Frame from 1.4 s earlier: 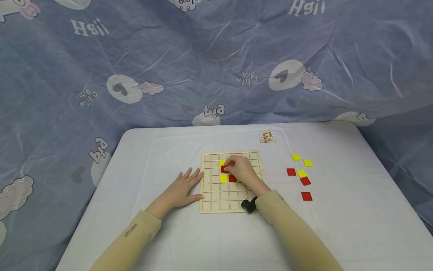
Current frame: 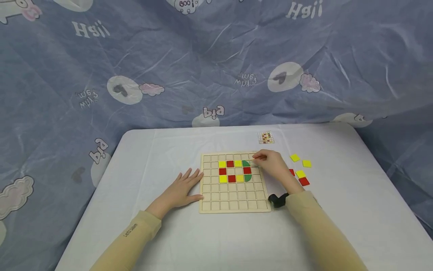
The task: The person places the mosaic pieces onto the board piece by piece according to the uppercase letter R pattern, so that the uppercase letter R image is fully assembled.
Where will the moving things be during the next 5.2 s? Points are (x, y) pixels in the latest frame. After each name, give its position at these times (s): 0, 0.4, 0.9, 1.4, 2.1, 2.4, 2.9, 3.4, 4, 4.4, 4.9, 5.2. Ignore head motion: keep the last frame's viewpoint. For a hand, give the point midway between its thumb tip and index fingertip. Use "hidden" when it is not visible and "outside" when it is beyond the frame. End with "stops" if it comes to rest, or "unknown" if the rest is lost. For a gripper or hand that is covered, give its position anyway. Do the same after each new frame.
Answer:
red square tile: (292, 172) (292, 172) (291, 172) (291, 172) (246, 180) (229, 185) (224, 186) stops
right hand: (258, 160) (287, 167) (292, 174) (291, 174) (250, 181) (234, 186) (228, 187) (229, 187) (239, 183) (276, 175) (308, 176) (307, 178)

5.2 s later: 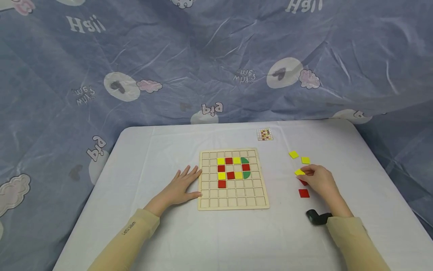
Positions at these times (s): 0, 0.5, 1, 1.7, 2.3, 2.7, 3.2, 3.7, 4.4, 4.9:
yellow square tile: (300, 172) (298, 172) (275, 168) (224, 189) (221, 192) stops
right hand: (306, 175) (305, 175) (280, 170) (228, 187) (225, 191) (226, 192) (227, 186) (227, 184) (243, 176) (241, 176)

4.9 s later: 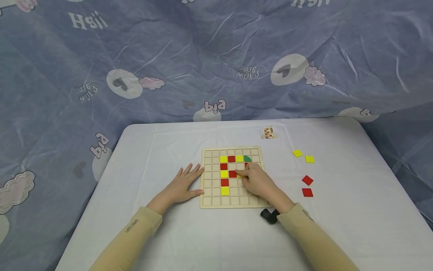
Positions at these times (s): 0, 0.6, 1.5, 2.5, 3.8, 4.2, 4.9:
red square tile: (307, 181) (307, 180) (308, 179) (242, 195) (225, 201) stops
right hand: (244, 175) (287, 170) (311, 182) (246, 195) (239, 192) (285, 170) (314, 159)

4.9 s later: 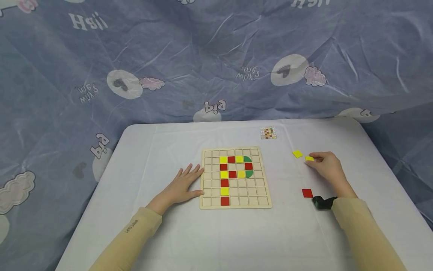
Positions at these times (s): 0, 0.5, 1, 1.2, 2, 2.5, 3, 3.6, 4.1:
yellow square tile: (310, 159) (311, 161) (264, 174) (246, 178) (234, 183) stops
right hand: (314, 160) (314, 162) (269, 173) (252, 177) (238, 181) (251, 175) (297, 178) (312, 194) (306, 193)

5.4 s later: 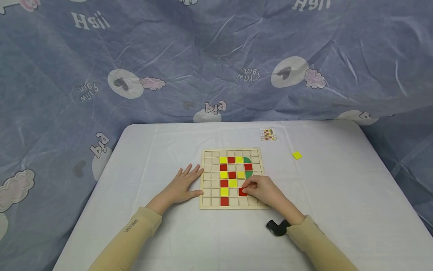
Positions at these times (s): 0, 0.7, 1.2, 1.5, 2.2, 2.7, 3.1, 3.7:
yellow square tile: (297, 155) (297, 155) (296, 155) (297, 153) (292, 156) (261, 187) (254, 200) hidden
right hand: (248, 191) (267, 171) (304, 152) (303, 154) (298, 156) (268, 185) (259, 199) unknown

